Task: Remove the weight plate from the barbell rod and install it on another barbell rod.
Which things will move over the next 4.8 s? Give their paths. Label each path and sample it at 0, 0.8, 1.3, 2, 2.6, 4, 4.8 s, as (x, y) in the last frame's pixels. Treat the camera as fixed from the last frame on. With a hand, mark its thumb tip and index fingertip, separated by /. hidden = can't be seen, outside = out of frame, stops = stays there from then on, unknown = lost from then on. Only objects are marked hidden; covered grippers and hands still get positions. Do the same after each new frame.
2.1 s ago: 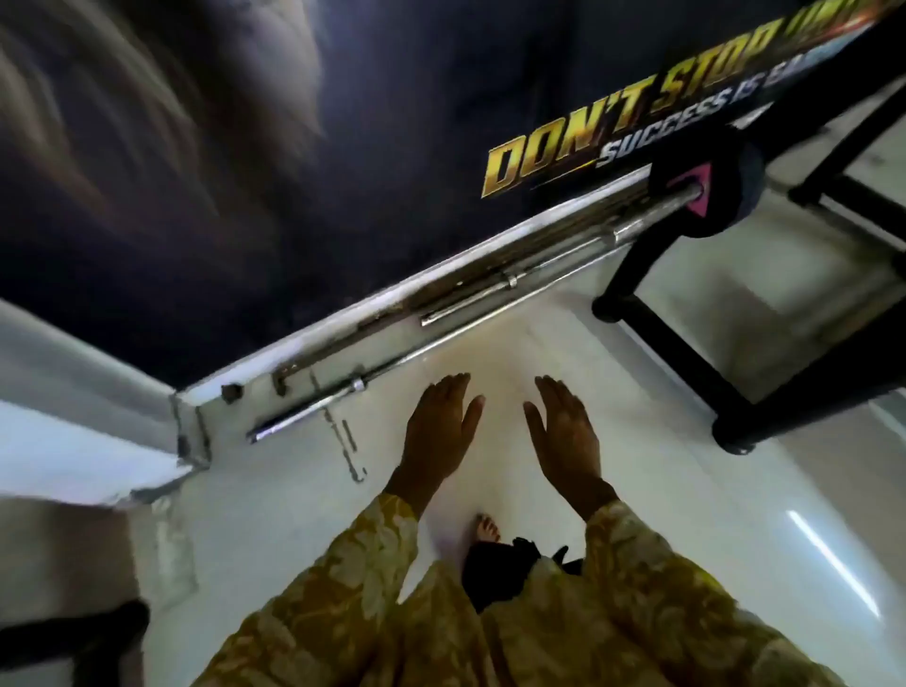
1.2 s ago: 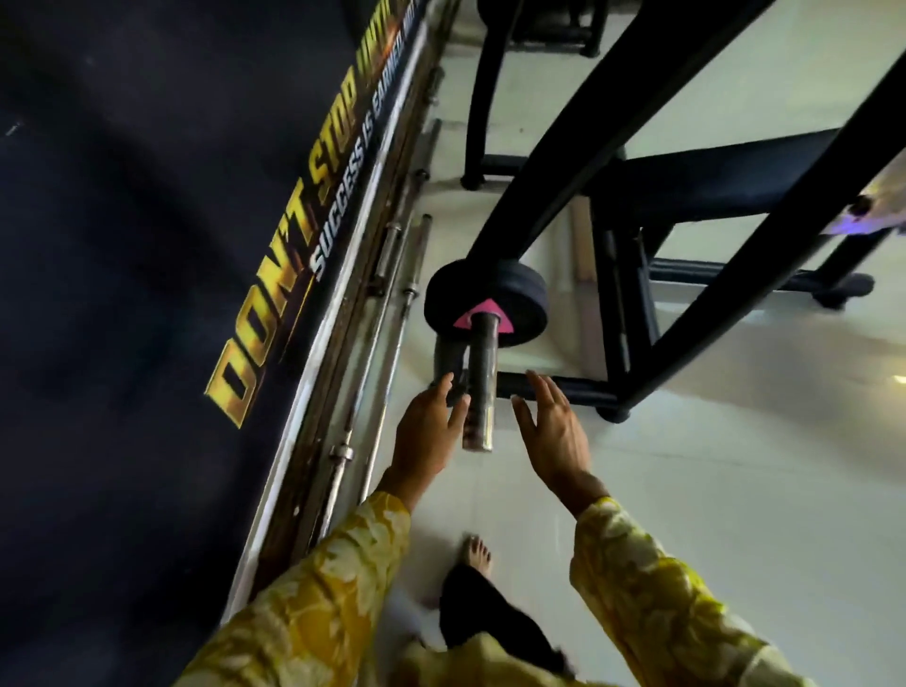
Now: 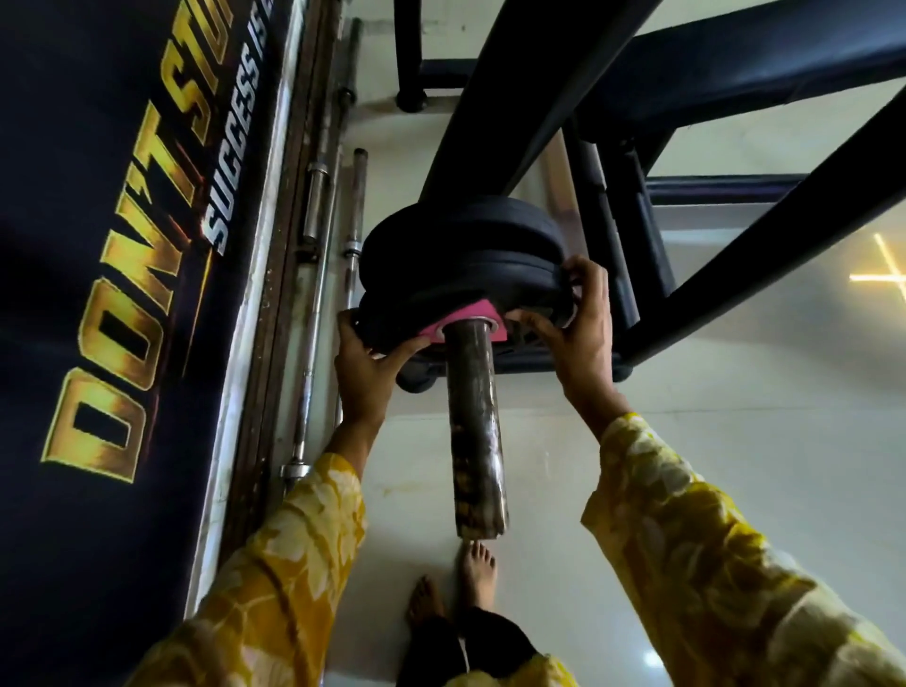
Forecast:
black weight plate with pink triangle: (464, 310) (498, 621) hidden hidden hidden hidden hidden
left hand: (426, 341)/(376, 304) (443, 656)/(393, 588) outside unknown
right hand: (508, 307)/(552, 268) (569, 627)/(600, 557) unknown

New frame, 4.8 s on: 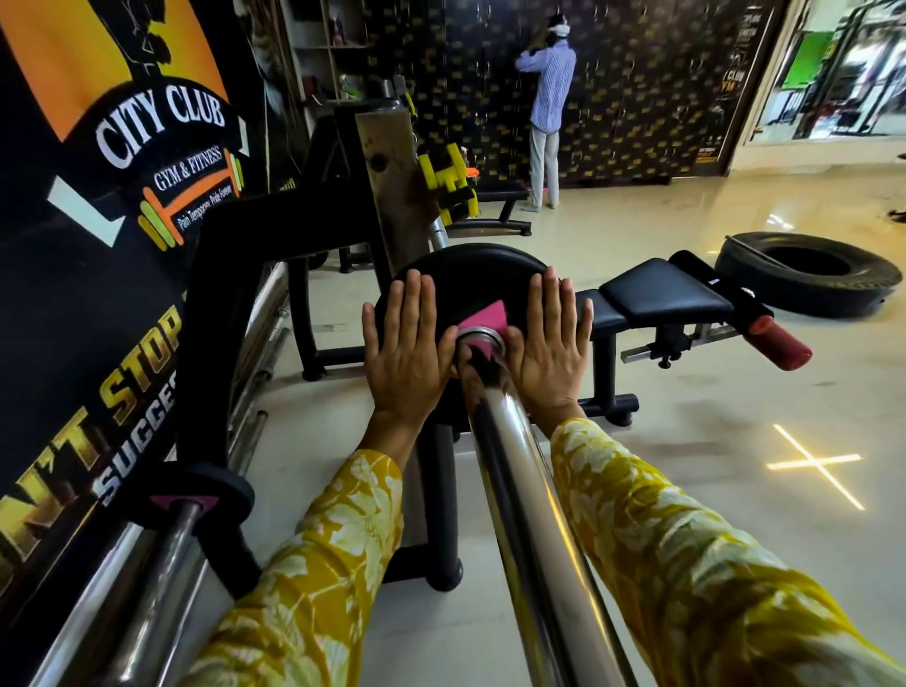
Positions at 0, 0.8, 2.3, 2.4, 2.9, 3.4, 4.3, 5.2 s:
black weight plate with pink triangle: (185, 500) (185, 500) (185, 500) (185, 500) (191, 494) (173, 518) outside outside
left hand: (451, 320)/(423, 276) outside/(416, 602) (63, 617)/(68, 588) (96, 576)/(95, 553) (176, 519)/(157, 501) (149, 542)/(146, 524) outside outside
right hand: (516, 314)/(545, 265) outside/(810, 620) (92, 610)/(141, 559) (129, 568)/(167, 529) (208, 490)/(234, 462) (199, 521)/(224, 495) outside unknown

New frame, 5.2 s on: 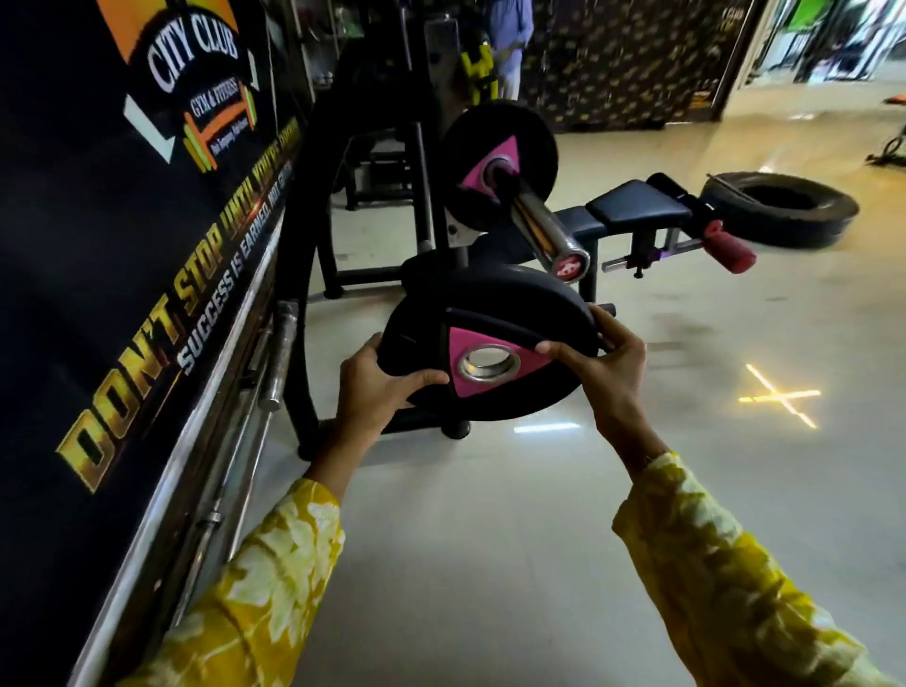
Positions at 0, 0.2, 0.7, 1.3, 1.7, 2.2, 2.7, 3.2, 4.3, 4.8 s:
black weight plate with pink triangle: (488, 351) (551, 299) (568, 256) (552, 212) (521, 179) (506, 159) (507, 161) (508, 168) (508, 168) hidden
left hand: (447, 375)/(411, 343) (511, 321)/(472, 283) (543, 270)/(496, 242) (527, 210)/(509, 167) (501, 171)/(481, 133) (487, 156)/(473, 121) (489, 159)/(467, 132) (508, 263)/(487, 233) (842, 466)/(791, 437) (844, 372)/(819, 361)
right hand: (534, 345)/(561, 308) (604, 294)/(627, 254) (620, 236)/(628, 210) (586, 203)/(613, 160) (545, 168)/(568, 130) (528, 154)/(547, 119) (528, 165)/(541, 135) (585, 260)/(589, 231) (865, 484)/(856, 450) (869, 389)/(876, 381)

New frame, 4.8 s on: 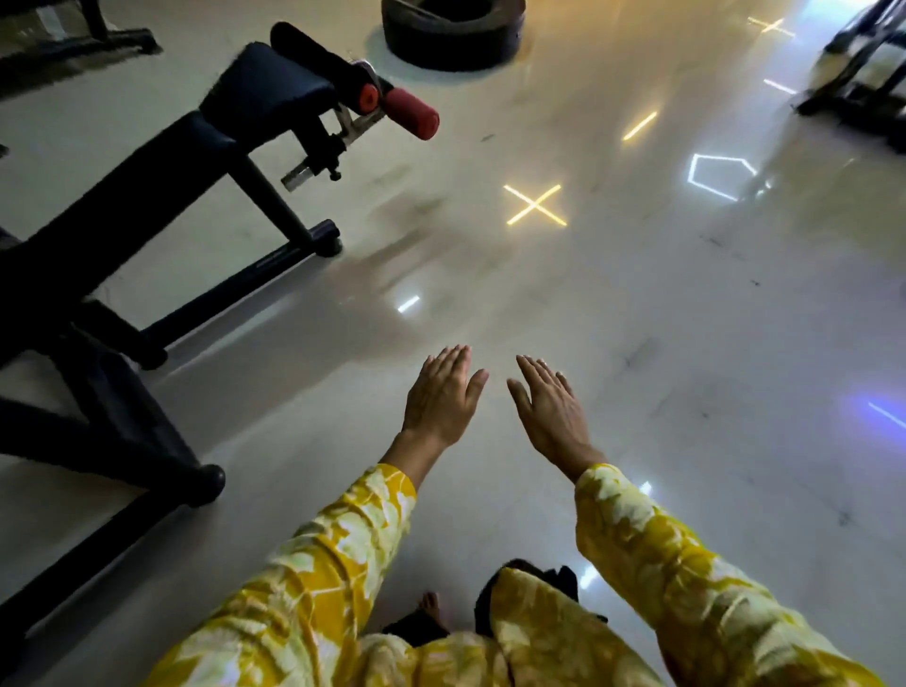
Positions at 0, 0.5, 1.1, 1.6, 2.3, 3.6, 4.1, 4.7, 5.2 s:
left hand: (482, 368)/(464, 343) (535, 195)/(521, 189) (512, 27)/(500, 24) outside outside outside outside outside outside
right hand: (512, 377)/(522, 350) (558, 193)/(565, 186) (526, 25)/(535, 15) outside outside outside outside outside outside

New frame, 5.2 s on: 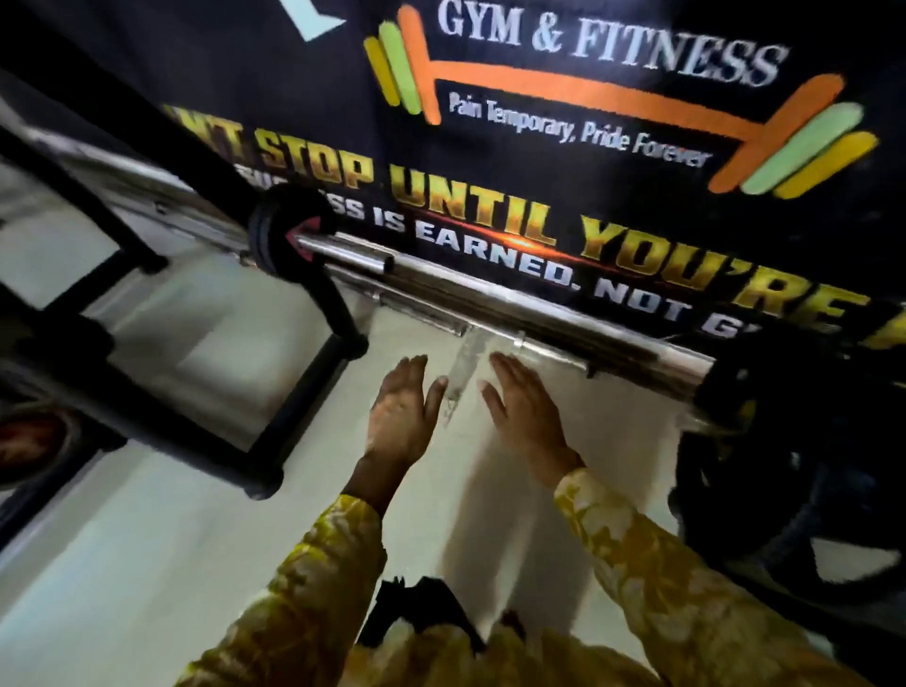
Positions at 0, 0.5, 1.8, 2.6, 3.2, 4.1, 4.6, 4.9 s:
black weight plate with red triangle: (296, 237) (296, 237) (302, 242) (396, 274) (375, 293) (48, 479) (4, 418) outside
left hand: (439, 380)/(420, 356) (385, 248)/(369, 249) (300, 253)/(271, 269) (386, 287)/(360, 291) (394, 301)/(355, 318) (5, 601)/outside outside outside
right hand: (483, 379)/(493, 350) (411, 237)/(413, 224) (314, 213)/(315, 199) (410, 244)/(407, 225) (402, 250)/(384, 218) (128, 387)/(122, 305) (72, 350)/(84, 269) outside

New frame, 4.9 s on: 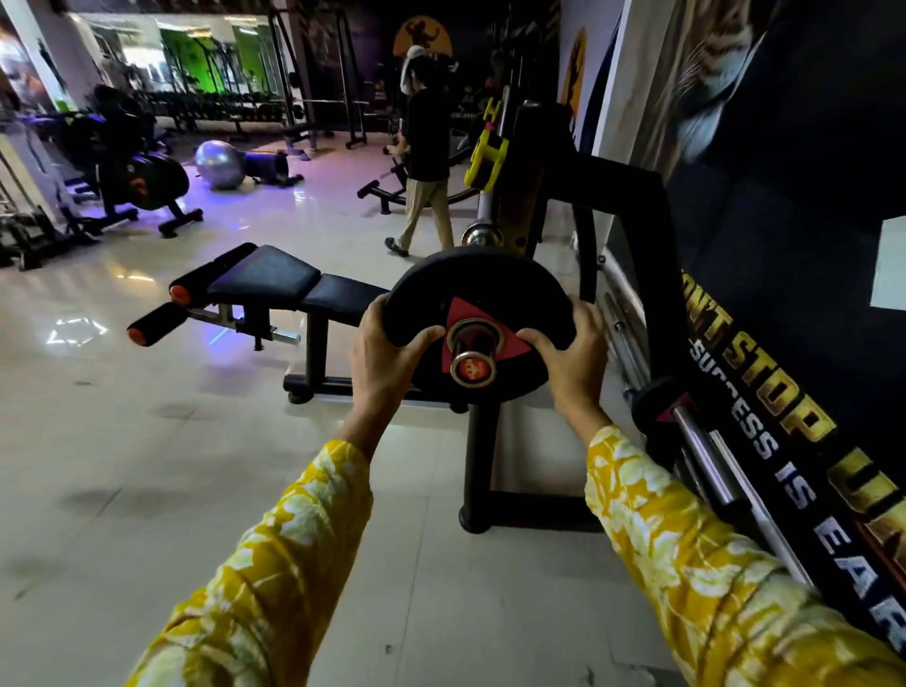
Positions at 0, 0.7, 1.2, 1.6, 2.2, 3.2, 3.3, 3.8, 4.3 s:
black weight plate with red triangle: (477, 330) (481, 273) (485, 247) (485, 249) (483, 253) (483, 253) (483, 253) hidden hidden
left hand: (439, 325)/(396, 292) (453, 254)/(431, 220) (461, 227)/(443, 196) (462, 226)/(446, 193) (450, 351)/(440, 331) (689, 492)/(673, 467) (696, 478)/(681, 460) (699, 428)/(684, 420) (659, 415)/(630, 402)
right hand: (522, 321)/(564, 291) (507, 254)/(527, 220) (505, 232)/(525, 204) (504, 233)/(523, 202) (512, 355)/(525, 349) (733, 497)/(732, 491) (736, 487)/(734, 483) (725, 431)/(728, 433) (701, 411)/(719, 397)

